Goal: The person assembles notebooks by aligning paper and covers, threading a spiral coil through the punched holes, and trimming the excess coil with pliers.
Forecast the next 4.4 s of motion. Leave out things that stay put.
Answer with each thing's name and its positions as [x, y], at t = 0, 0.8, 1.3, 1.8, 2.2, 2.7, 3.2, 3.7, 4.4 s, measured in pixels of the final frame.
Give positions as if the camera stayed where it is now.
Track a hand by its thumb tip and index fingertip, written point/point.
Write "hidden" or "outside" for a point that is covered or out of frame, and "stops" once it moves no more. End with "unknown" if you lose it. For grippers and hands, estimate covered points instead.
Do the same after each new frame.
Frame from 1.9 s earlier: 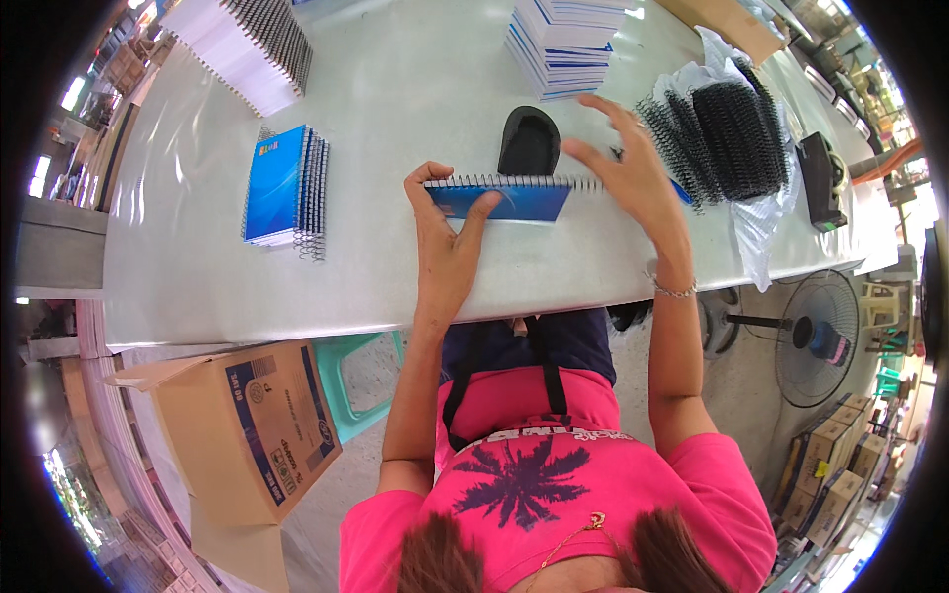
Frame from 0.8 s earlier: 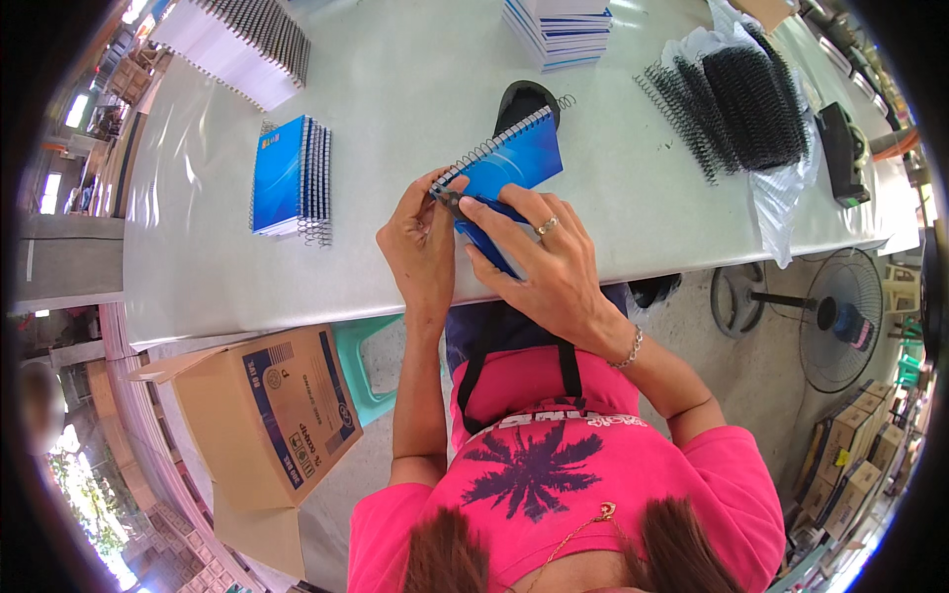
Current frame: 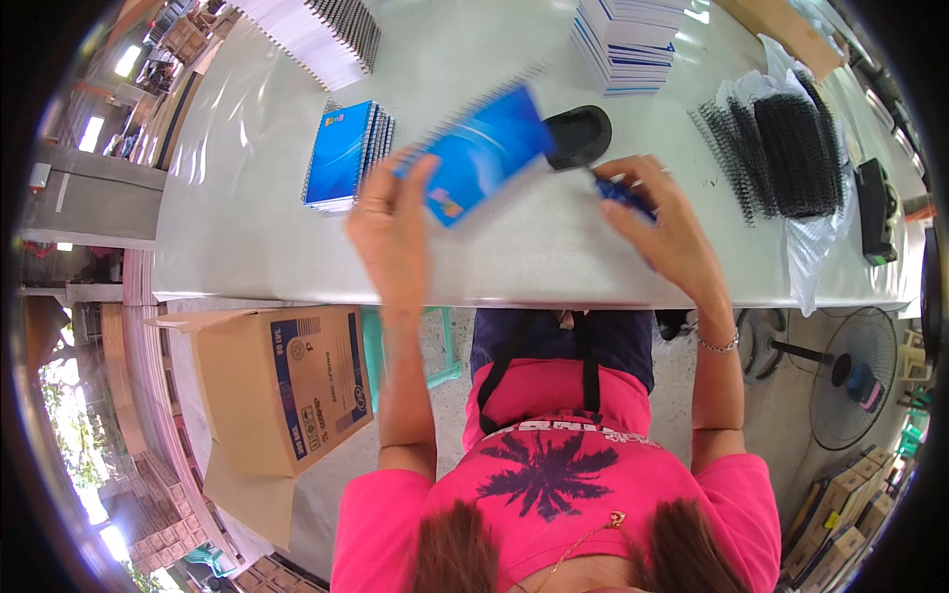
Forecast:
blue spiral notebook: [477, 153] [344, 144] [334, 152] stops
blue-covered punched notebook: hidden hidden outside [563, 41] [542, 160] [530, 182] stops
blue-handled cutting pliers: [623, 194] [694, 171] stops
left hand: [422, 166]/[418, 152] [307, 173]/[302, 180] [284, 184]/[274, 187] [492, 47]/[490, 2] [509, 145]/[513, 134] [559, 194]/[550, 167] [604, 197]/[559, 167] [599, 191]/[558, 164] [602, 189]/[564, 164]
right hand: [609, 206]/[603, 178] outside outside [615, 48]/outside [820, 147]/[836, 142] [814, 166]/[824, 165] [841, 152]/[835, 149] [837, 172]/[841, 169] [735, 136]/[727, 105]

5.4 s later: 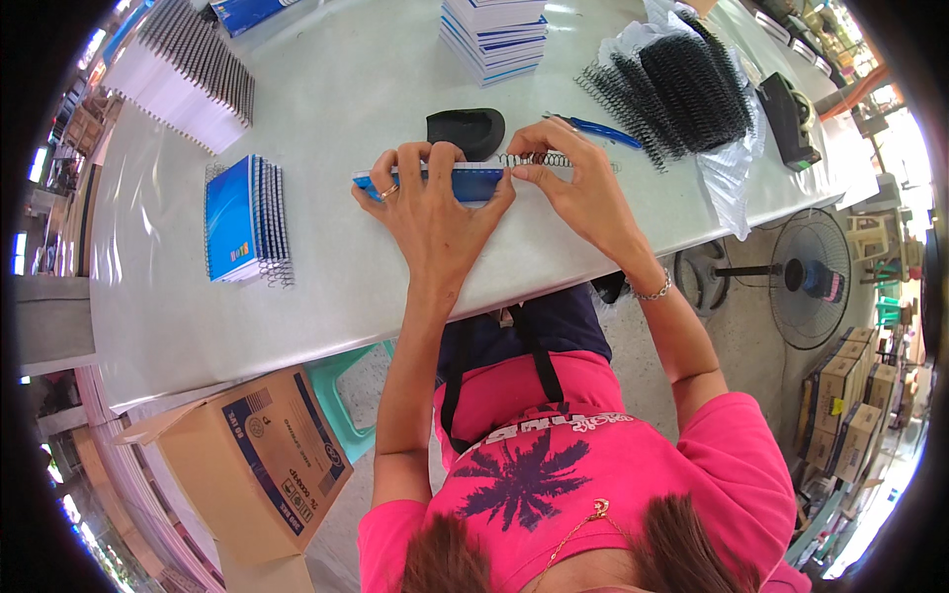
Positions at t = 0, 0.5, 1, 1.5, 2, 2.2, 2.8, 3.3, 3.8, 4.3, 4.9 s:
blue-covered punched notebook: [433, 184] [433, 183] [432, 183] [433, 183] [433, 183] [432, 182] [435, 179] [406, 204] [411, 203] [422, 204] [435, 206]
black rubber heel-shaped pad: [466, 132] [466, 132] [466, 132] [466, 132] [466, 132] [466, 132] [466, 132] [453, 135] [461, 136] [502, 158] [490, 187]
black spiral coil: [555, 160] [556, 163] [558, 163] [557, 165] [558, 168] [557, 166] [573, 151] [530, 195] [539, 212] [543, 219] [547, 226]
right hand: [521, 170]/[518, 147] [521, 171]/[513, 158] [524, 162]/[514, 157] [521, 170]/[513, 160] [520, 170]/[511, 161] [520, 170]/[513, 163] [505, 153]/[508, 152] [452, 154]/[454, 116] [471, 167]/[454, 108] [515, 197]/[489, 175] [526, 202]/[481, 191]

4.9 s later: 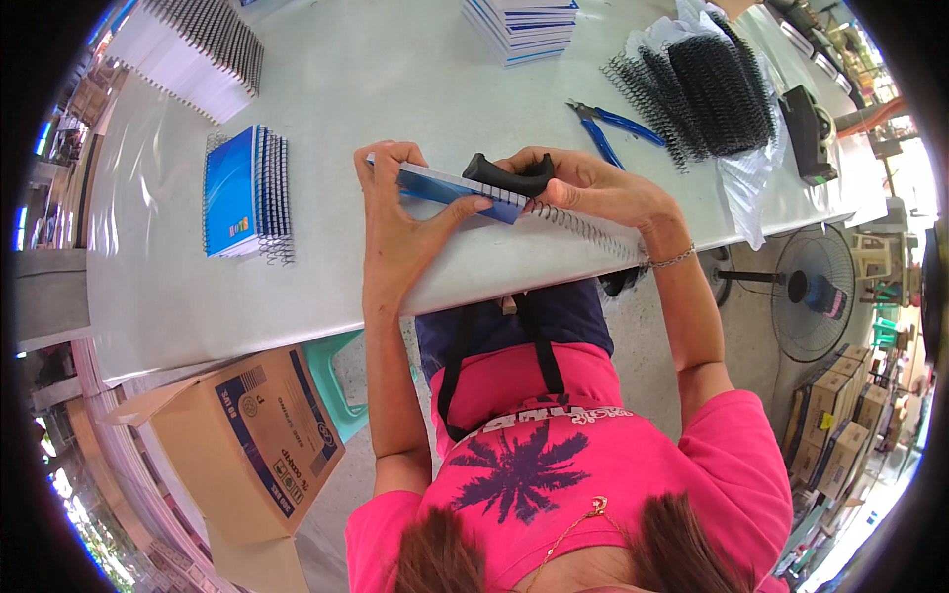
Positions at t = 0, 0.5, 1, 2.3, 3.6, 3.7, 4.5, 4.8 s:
black rubber heel-shaped pad: [509, 173] [532, 155] [539, 187] [542, 185] [552, 189] [533, 197] [524, 167] [519, 167]
black spiral coil: [564, 218] [563, 213] [564, 234] hidden [582, 226] [620, 236] [564, 220] [558, 217]
left hand: [483, 202]/[418, 160] [486, 202]/[428, 163] [479, 207]/[424, 167] [482, 200]/[432, 165] stops
right hand: [546, 193]/[496, 176] [543, 197]/[518, 155] [610, 201]/[513, 170] [554, 236]/[538, 204] [599, 219]/[543, 194] [589, 248]/[527, 197] [539, 194]/[529, 176] [533, 195]/[527, 178]

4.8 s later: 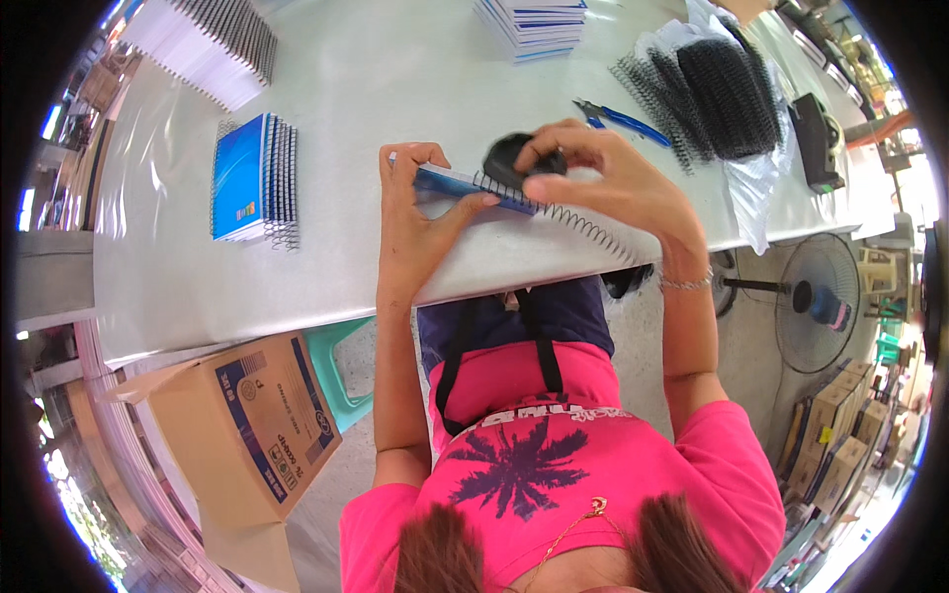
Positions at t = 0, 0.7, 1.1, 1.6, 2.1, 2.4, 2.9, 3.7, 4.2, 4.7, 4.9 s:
blue-covered punched notebook: [464, 185] [465, 192] [472, 193] [468, 183] [476, 188] [480, 193] [487, 201] [484, 197] [489, 178] [493, 190] [493, 172]
blue-handled cutting pliers: [614, 120] [614, 120] [614, 120] [614, 120] [614, 120] [614, 120] [614, 120] [614, 120] [604, 125] [598, 158] [525, 196]
black rubber heel-shaped pad: [522, 162] [514, 174] [514, 150] [504, 157] [501, 141] [498, 139] [508, 160] [474, 150] [518, 93] stops
black spiral coil: [560, 213] [567, 225] [561, 213] [557, 210] [547, 201] [544, 196] [542, 200] [514, 198] [504, 155] [502, 158] [502, 138]
left hand: [492, 200]/[442, 164] [495, 205]/[442, 163] [494, 204]/[434, 146] [479, 194]/[421, 133] [480, 198]/[427, 137] [478, 195]/[427, 136] [480, 197]/[436, 141] [475, 199]/[433, 130] [438, 175]/[431, 158] [435, 174]/[429, 177] [455, 175]/[445, 170]
right hand: [534, 189]/[530, 174] [531, 193]/[520, 175] [513, 170]/[520, 155] [523, 201]/[519, 179] [498, 184]/[515, 150] [500, 162]/[510, 158] [545, 150]/[529, 152] [491, 177]/[497, 161] [595, 139]/[617, 104] [568, 187]/[603, 131] [512, 231]/[532, 168]

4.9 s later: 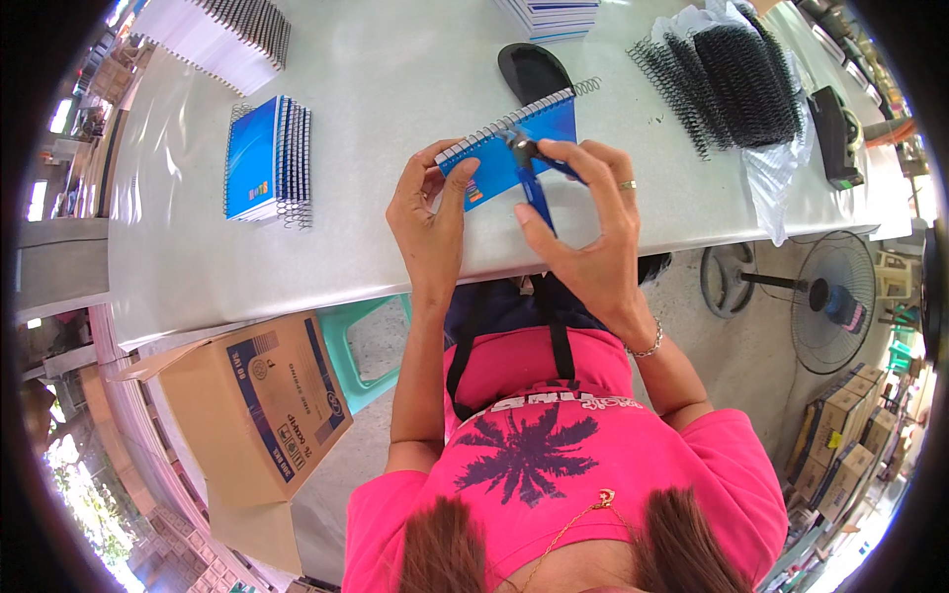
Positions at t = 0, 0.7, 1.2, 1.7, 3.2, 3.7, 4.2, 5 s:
blue-covered punched notebook: [507, 151] [511, 152] [508, 149] [504, 146] [268, 152] [267, 149] [253, 158] [253, 158]
blue-handled cutting pliers: [535, 170] [505, 190] [484, 209] [498, 250] [621, 101] [622, 100] [615, 95] [612, 88]
black spiral coil: [516, 117] [494, 121] [493, 124] [483, 126] hidden hidden hidden hidden
left hand: [468, 153]/[459, 149] [461, 159]/[452, 155] [451, 172]/[445, 156] [450, 185]/[443, 158] [316, 152]/[270, 105] [309, 153]/[262, 103] [315, 132]/[274, 78] [424, 206]/[396, 188]
right hand: [525, 210]/[546, 146] [499, 228]/[509, 167] [489, 238]/[487, 178] [512, 227]/[486, 217] [618, 131]/[623, 98] [621, 137]/[627, 103] [622, 131]/[626, 100] [617, 129]/[622, 97]

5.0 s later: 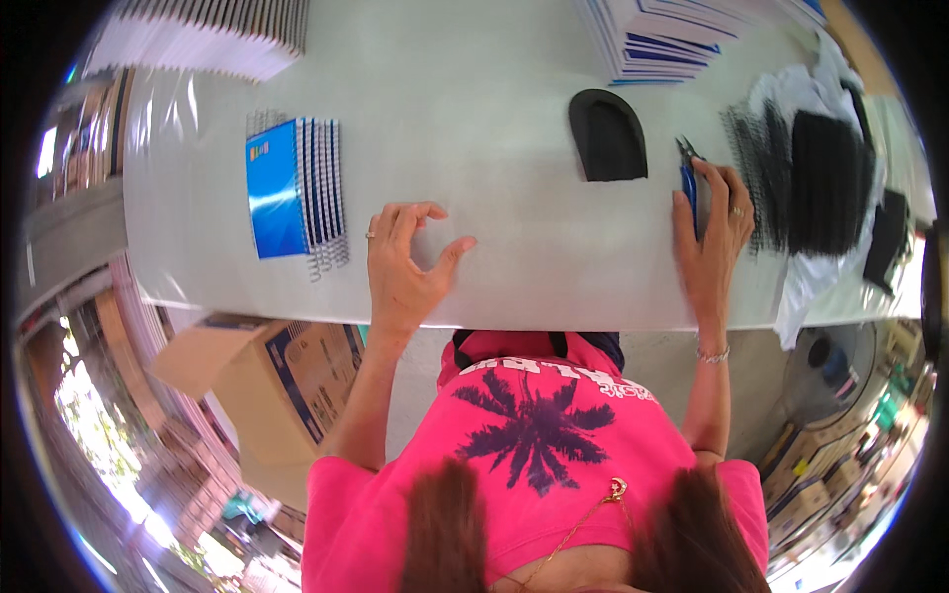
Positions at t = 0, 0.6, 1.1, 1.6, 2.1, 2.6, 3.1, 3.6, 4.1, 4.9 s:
blue-covered punched notebook: outside outside outside outside outside [691, 82] [520, 223] [512, 220] stops
blue-handled cutting pliers: [692, 176] [698, 174] [713, 212] stops
black spiral coil: hidden hidden hidden hidden hidden hidden hidden hidden [811, 268] [654, 258]
left hand: [467, 241]/[439, 221] [456, 246]/[446, 216] [448, 225]/[446, 198] [456, 216]/[454, 193] [464, 215]/[466, 188] [636, 254]/[757, 206] [506, 227]/[515, 208] [585, 241]/[539, 204] [585, 229]/[544, 213] [578, 230]/[542, 210]
right hand: [681, 197]/[699, 163] [677, 202]/[694, 171] [631, 186]/[635, 179] [816, 41]/[790, 15] outside [771, 129]/[809, 76] [837, 210]/[848, 207] [849, 217]/[854, 209] [821, 260]/[833, 235] [611, 251]/[605, 230]

